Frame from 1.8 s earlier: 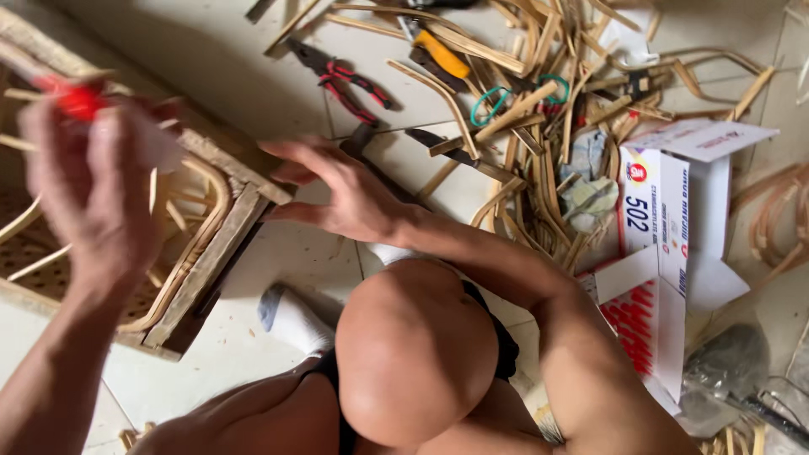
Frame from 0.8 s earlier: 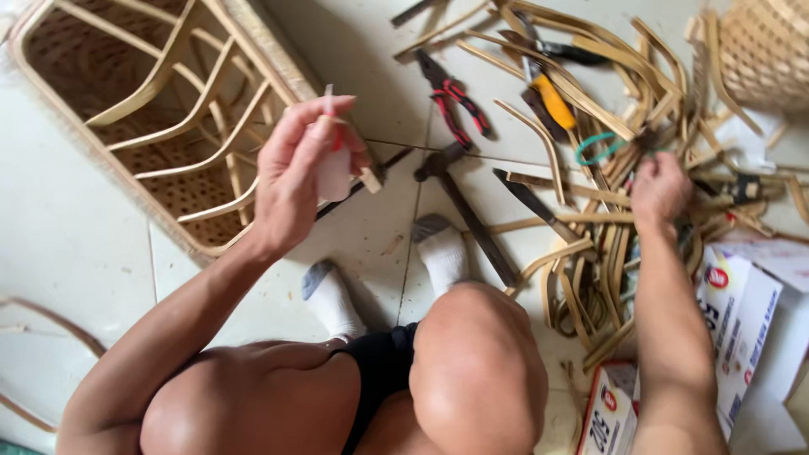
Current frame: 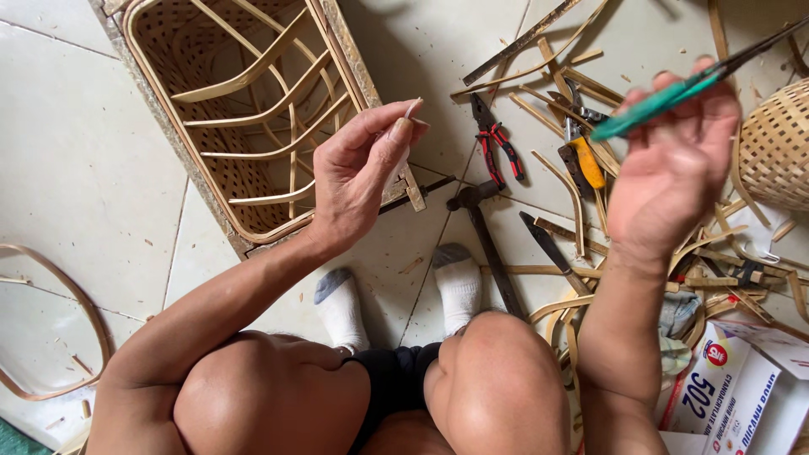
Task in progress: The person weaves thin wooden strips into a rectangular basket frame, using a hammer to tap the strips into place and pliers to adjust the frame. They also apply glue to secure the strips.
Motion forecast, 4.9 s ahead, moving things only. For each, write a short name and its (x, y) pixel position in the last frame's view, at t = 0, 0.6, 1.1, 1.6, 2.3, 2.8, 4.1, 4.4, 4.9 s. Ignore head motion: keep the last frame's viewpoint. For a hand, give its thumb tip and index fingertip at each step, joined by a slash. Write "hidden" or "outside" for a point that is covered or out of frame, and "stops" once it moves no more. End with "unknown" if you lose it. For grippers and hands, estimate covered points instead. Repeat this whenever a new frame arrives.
small glue bottle with red cap: (397, 167) (390, 170) (393, 172) (396, 173) (533, 198) (573, 213) (585, 188) (595, 174) (620, 189)
green-handled scissors: (695, 83) (466, 150) (465, 156) (496, 167) (598, 219) stops
white and light blue cloth: hidden hidden hidden hidden hidden (726, 397) (726, 397) (726, 397) (749, 451)
short translucent nozzle tip: (411, 110) (404, 102) (417, 110) (408, 102) (590, 156) (639, 189) hidden hidden hidden
left hand: (401, 133)/(413, 105) (398, 136)/(402, 95) (409, 142)/(415, 104) (389, 126)/(411, 104) (568, 154)/(568, 126) (634, 130)/(633, 163) (598, 160)/(592, 167) (608, 159)/(598, 163) (648, 166)/(626, 169)
right hand: (663, 127)/(689, 92) (439, 177)/(479, 149) (436, 187)/(474, 145) (486, 184)/(512, 179) (576, 187)/(576, 156) (629, 212)/(615, 193) (736, 381)/(756, 372) (696, 385)/(715, 381) outside

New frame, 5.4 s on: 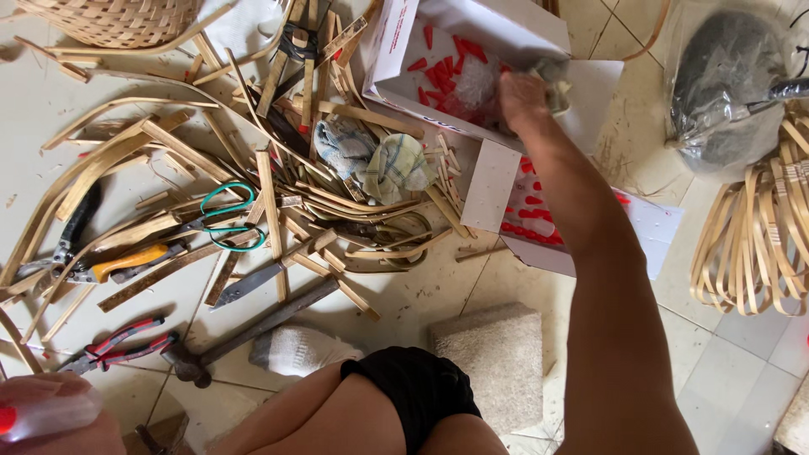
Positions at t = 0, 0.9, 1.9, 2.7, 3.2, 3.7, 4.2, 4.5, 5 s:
small glue bottle with red cap: (46, 416) (23, 449) outside outside outside outside outside outside outside
green-handled scissors: (202, 222) (202, 222) (202, 222) (202, 222) (202, 222) (202, 222) (202, 222) (202, 222) (178, 230)
white and light blue cloth: (549, 88) (543, 106) stops
left hand: outside/(40, 374) outside/(9, 396) outside outside outside outside outside outside outside
right hand: (496, 112)/(502, 90) (454, 86)/(474, 68) (379, 95)/(371, 81) outside outside outside outside (147, 254)/(156, 244) (193, 246)/(171, 221)

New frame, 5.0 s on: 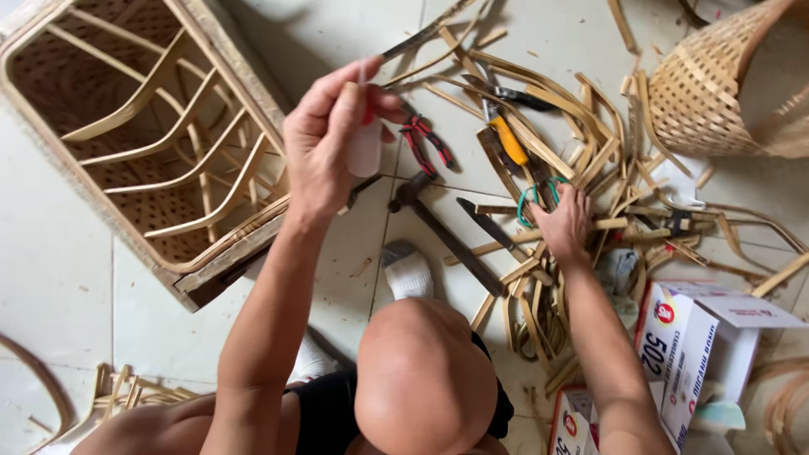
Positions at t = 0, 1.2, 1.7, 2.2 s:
small glue bottle with red cap: (364, 142) (330, 156) (304, 134) (314, 142)
green-handled scissors: (536, 190) (391, 145) (362, 100) (354, 110)
long thin translucent nozzle tip: (363, 76) (320, 71) (279, 34) (281, 47)
left hand: (354, 92)/(372, 63) (314, 102)/(333, 68) (296, 95)/(273, 47) (304, 100)/(288, 48)
right hand: (534, 205)/(556, 191) (358, 171)/(358, 143) (319, 140)/(359, 91) (320, 139)/(352, 107)

